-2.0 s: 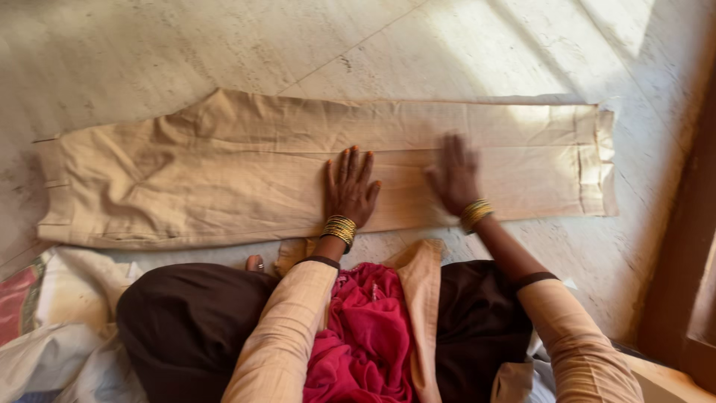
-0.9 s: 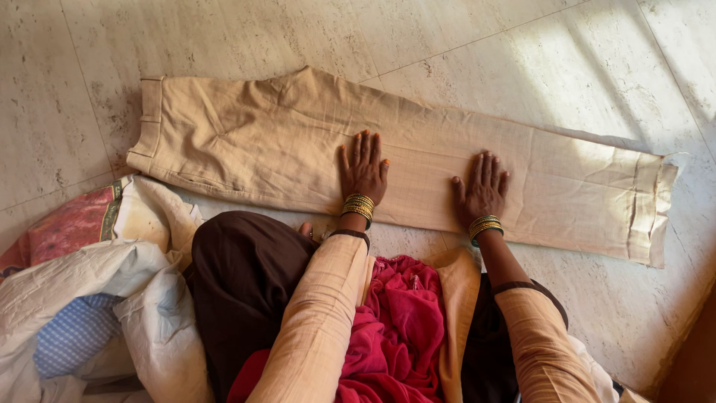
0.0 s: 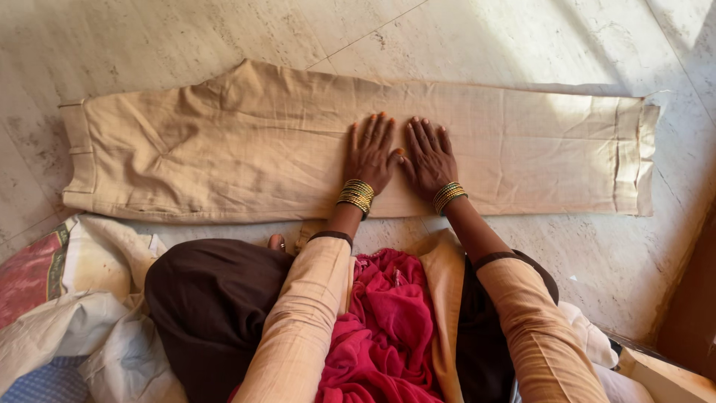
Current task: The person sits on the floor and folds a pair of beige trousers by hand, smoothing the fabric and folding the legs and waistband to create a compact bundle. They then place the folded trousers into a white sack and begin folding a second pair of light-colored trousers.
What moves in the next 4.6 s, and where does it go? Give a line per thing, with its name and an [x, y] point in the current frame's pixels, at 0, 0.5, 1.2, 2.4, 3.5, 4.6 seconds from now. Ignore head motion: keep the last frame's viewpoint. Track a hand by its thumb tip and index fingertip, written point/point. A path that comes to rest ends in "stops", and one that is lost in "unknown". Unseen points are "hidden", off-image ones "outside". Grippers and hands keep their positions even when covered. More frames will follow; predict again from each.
left hand: [402, 150]/[391, 118] [342, 122]/[319, 95] [405, 123]/[394, 91] [423, 153]/[410, 117] [341, 154]/[321, 127] [219, 122]/[176, 134]
right hand: [402, 158]/[412, 123] [457, 132]/[488, 104] [457, 122]/[478, 91] [427, 144]/[443, 110] [377, 174]/[386, 138] [386, 178]/[400, 145]

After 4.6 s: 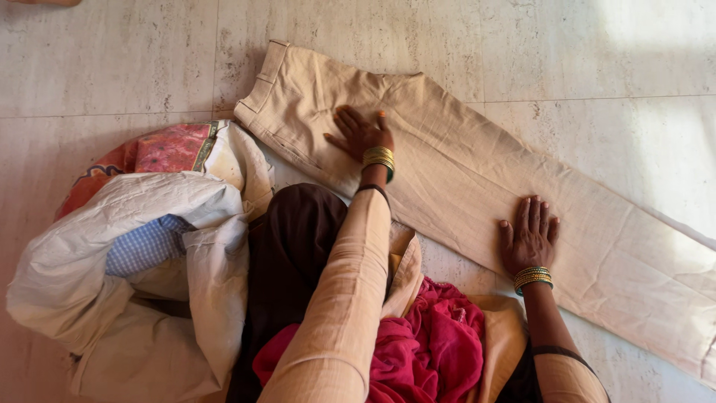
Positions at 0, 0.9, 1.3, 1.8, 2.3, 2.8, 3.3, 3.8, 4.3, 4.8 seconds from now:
beige trousers: [453, 185] [453, 185] [453, 185] [453, 185] [453, 185] [473, 186] [479, 179] stops
left hand: [381, 109]/[342, 104] [483, 196]/[483, 163] [484, 194]/[485, 161] [480, 186]/[482, 155] [482, 186]/[481, 154] [534, 259]/[544, 217] unknown
right hand: [504, 221]/[529, 198] [524, 231]/[555, 203] [599, 235]/[646, 221] [608, 252]/[653, 241] [693, 296]/outside outside [686, 281]/[701, 266] [695, 303]/outside [652, 246]/[688, 237] [687, 266]/outside

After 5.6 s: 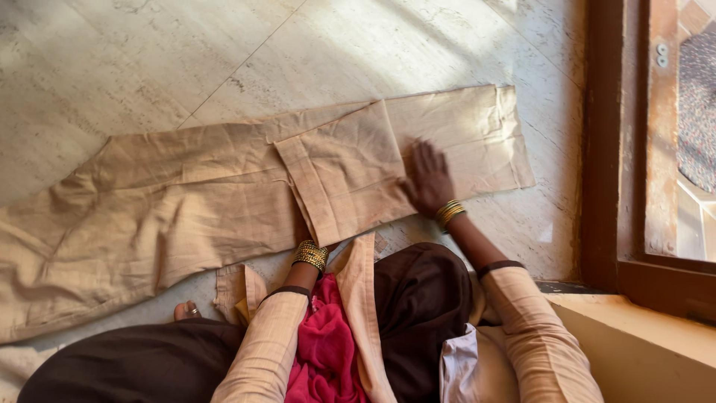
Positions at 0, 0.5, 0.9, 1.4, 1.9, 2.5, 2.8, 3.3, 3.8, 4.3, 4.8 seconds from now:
beige trousers: [229, 196] [229, 196] [229, 196] [221, 204] stops
right hand: [409, 174]/[424, 140] [448, 162]/[475, 133] [394, 188]/[418, 148] [322, 217]/[316, 190] [503, 171]/[511, 156] [467, 132]/[492, 112] [506, 129]/[517, 115] [374, 170]/[388, 131] [420, 139]/[441, 111] [407, 128]/[431, 97] [335, 151]/[341, 117]

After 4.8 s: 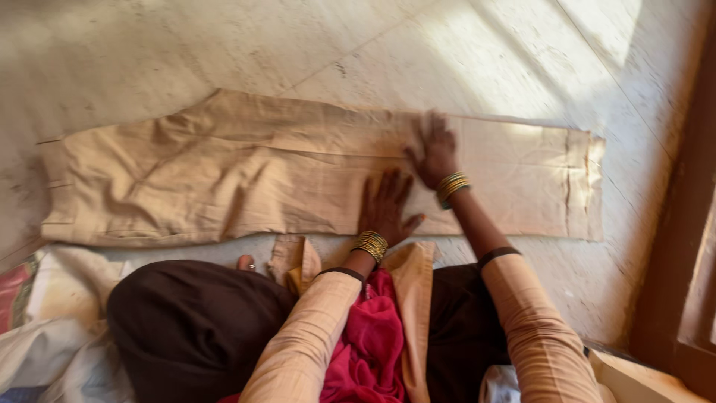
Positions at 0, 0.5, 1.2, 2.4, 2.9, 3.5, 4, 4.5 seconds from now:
beige trousers: [313, 168] [313, 168] [293, 183] [304, 162] stops
left hand: [421, 216]/[407, 175] [298, 153]/[274, 134] [139, 167]/[127, 171] [332, 177]/[315, 148] [313, 168]/[297, 143] [317, 166]/[295, 141] [413, 163]/[403, 132] [368, 133]/[348, 104]
right hand: [408, 147]/[422, 117] [396, 154]/[399, 131] [377, 168]/[379, 150] [341, 194]/[348, 157] [418, 177]/[437, 143] [502, 168]/[539, 151] [425, 151]/[441, 120] [503, 126]/[531, 106]

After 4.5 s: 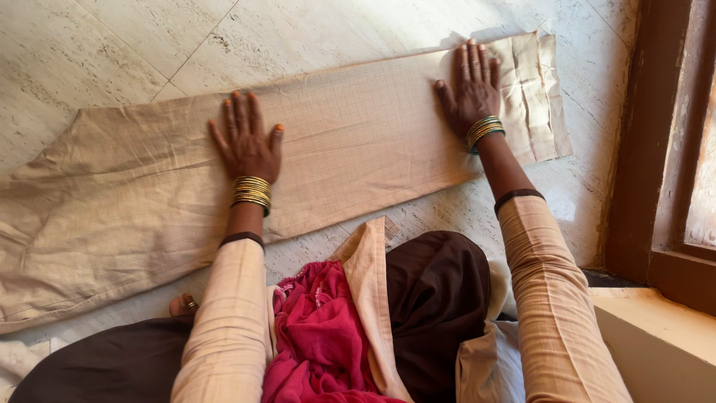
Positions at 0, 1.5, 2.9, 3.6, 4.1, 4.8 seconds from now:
beige trousers: [224, 174] [224, 174] [224, 174] [224, 174] [224, 174] [236, 163]
left hand: [280, 125]/[248, 94] [344, 112]/[321, 78] [349, 175]/[328, 142] [241, 167]/[206, 144] [290, 205]/[261, 180] [176, 199]/[124, 202]
right hand: [437, 80]/[467, 45] [428, 80]/[450, 45] [412, 166]/[430, 122] [490, 142]/[522, 110] [306, 233]/[302, 223] [357, 203]/[356, 201]

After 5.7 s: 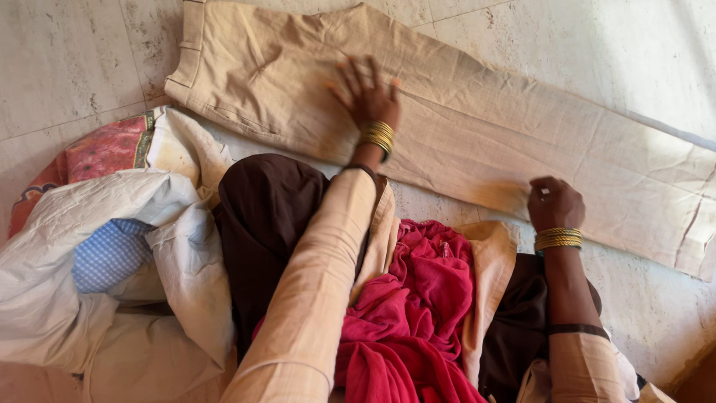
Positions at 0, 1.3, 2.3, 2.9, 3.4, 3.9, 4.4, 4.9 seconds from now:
left hand: [397, 79]/[367, 53] [501, 150]/[503, 116] [492, 128]/[480, 92] [493, 128]/[480, 93] [487, 129]/[476, 93] [591, 249]/[597, 226] [583, 160]/[570, 162] [596, 193]/[603, 155]
right hand: [532, 188]/[529, 182] [529, 154]/[555, 125] [690, 170]/outside [628, 139]/[677, 116] outside [691, 226]/outside [679, 170]/[682, 167] [603, 169]/[627, 144]

